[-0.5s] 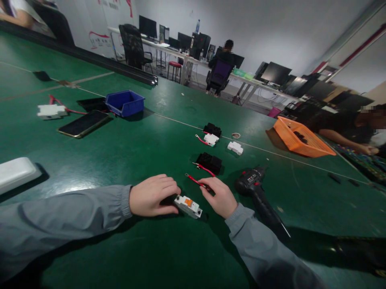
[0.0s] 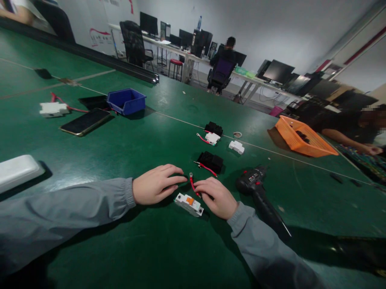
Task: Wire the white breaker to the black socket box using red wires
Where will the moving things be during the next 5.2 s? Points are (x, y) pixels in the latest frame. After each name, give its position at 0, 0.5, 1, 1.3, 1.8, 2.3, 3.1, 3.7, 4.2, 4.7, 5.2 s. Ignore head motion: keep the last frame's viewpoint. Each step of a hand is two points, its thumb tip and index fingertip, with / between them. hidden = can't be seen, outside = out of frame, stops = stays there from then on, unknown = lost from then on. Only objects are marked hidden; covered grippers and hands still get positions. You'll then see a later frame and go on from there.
white breaker with orange switch: (189, 205) (190, 206) (188, 231) (191, 219) (210, 183) (213, 180) (204, 186) (203, 187) (203, 185) (201, 185) (196, 192)
short red wire: (193, 185) (194, 182) (191, 190) (183, 190) (180, 187) (182, 184) (182, 186) (182, 186) (183, 184) (182, 184) (177, 184)
left hand: (176, 186)/(187, 181) (176, 185)/(187, 175) (176, 189)/(192, 182) (175, 188)/(189, 182) (176, 186)/(179, 185) (177, 183)/(179, 183) (176, 187)/(181, 187) (176, 186)/(181, 185) (176, 185)/(181, 184) stops
right hand: (203, 193)/(194, 191) (191, 221)/(189, 204) (193, 237)/(188, 229) (196, 226)/(195, 224) (212, 183)/(207, 179) (216, 179)/(210, 175) (205, 186)/(200, 180) (204, 187)/(201, 183) (205, 187)/(202, 181) (202, 189)/(200, 184) (198, 198)/(195, 190)

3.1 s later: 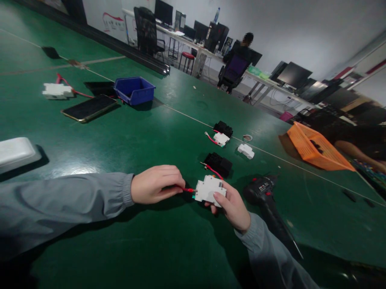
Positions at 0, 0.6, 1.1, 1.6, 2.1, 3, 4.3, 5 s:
white breaker with orange switch: (210, 191) (209, 192) (209, 190) (207, 190) (201, 197) (200, 193) (189, 180) (185, 157)
black and red cordless drill: (265, 198) (265, 198) (265, 198) (265, 198) (265, 198) (264, 194) (263, 193) (286, 226)
left hand: (181, 190)/(185, 191) (180, 188)/(186, 188) (180, 188)/(186, 187) (180, 186)/(185, 186) (179, 184)/(183, 185) (186, 193)/(189, 184) (174, 179)/(178, 175) (172, 158)/(173, 156)
right hand: (212, 192)/(207, 184) (211, 193)/(207, 187) (213, 193)/(209, 186) (209, 195)/(206, 188) (202, 204)/(201, 195) (269, 190)/(275, 194) (256, 200)/(262, 198) (278, 227)/(268, 201)

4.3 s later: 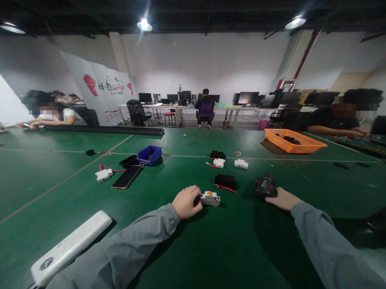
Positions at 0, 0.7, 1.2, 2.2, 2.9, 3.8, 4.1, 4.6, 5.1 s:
white breaker with orange switch: (210, 199) (201, 185) (202, 185) (206, 187) (207, 187) (210, 196) stops
black and red cordless drill: (270, 190) (277, 197) (259, 219) (252, 221) (253, 220) (292, 189) (280, 186) (269, 195) (269, 193)
left hand: (200, 202)/(201, 198) (193, 189)/(193, 187) (194, 190)/(195, 185) (196, 189)/(198, 187) (196, 190)/(199, 186) (200, 197)/(204, 192) stops
right hand: (267, 197)/(271, 195) (266, 196)/(261, 188) (257, 228)/(238, 222) (244, 231)/(234, 228) (246, 230)/(235, 228) (272, 187)/(276, 181) (280, 194)/(284, 185) (271, 203)/(276, 199) (276, 201)/(276, 195)

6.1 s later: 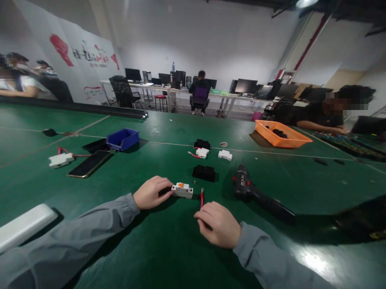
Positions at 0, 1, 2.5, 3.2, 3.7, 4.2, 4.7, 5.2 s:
long red wire: (202, 201) (194, 232) (207, 196) stops
right hand: (201, 218)/(197, 217) (200, 228)/(193, 214) (215, 202)/(217, 200) (216, 203)/(219, 202) stops

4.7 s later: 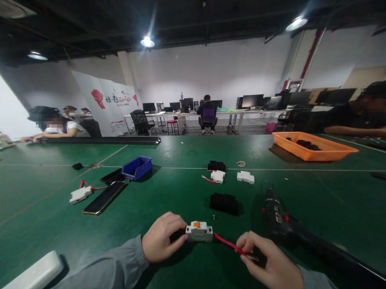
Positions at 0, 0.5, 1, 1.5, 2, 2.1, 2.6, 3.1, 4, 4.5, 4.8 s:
right hand: (245, 255)/(248, 259) (245, 254)/(248, 257) (244, 251)/(246, 254) (240, 255)/(243, 260) (238, 261)/(241, 263) (238, 259)/(239, 258) (239, 257)/(245, 263) (241, 259)/(246, 264) (239, 259)/(250, 269) (238, 256)/(246, 267) (237, 258)/(247, 270)

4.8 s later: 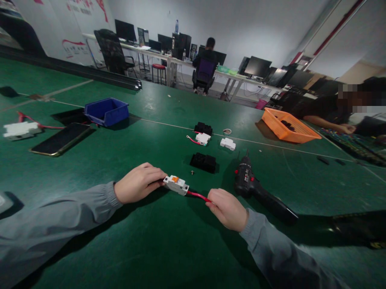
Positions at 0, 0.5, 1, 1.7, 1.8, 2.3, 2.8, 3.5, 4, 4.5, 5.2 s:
right hand: (206, 202)/(211, 210) (206, 201)/(210, 208) (206, 200)/(211, 206) (204, 202)/(209, 207) (204, 201)/(209, 207) (203, 203)/(208, 204) (204, 204)/(208, 182) (213, 197)/(213, 183) (213, 197)/(213, 183) (218, 193)/(217, 182) (247, 186)/(253, 188)

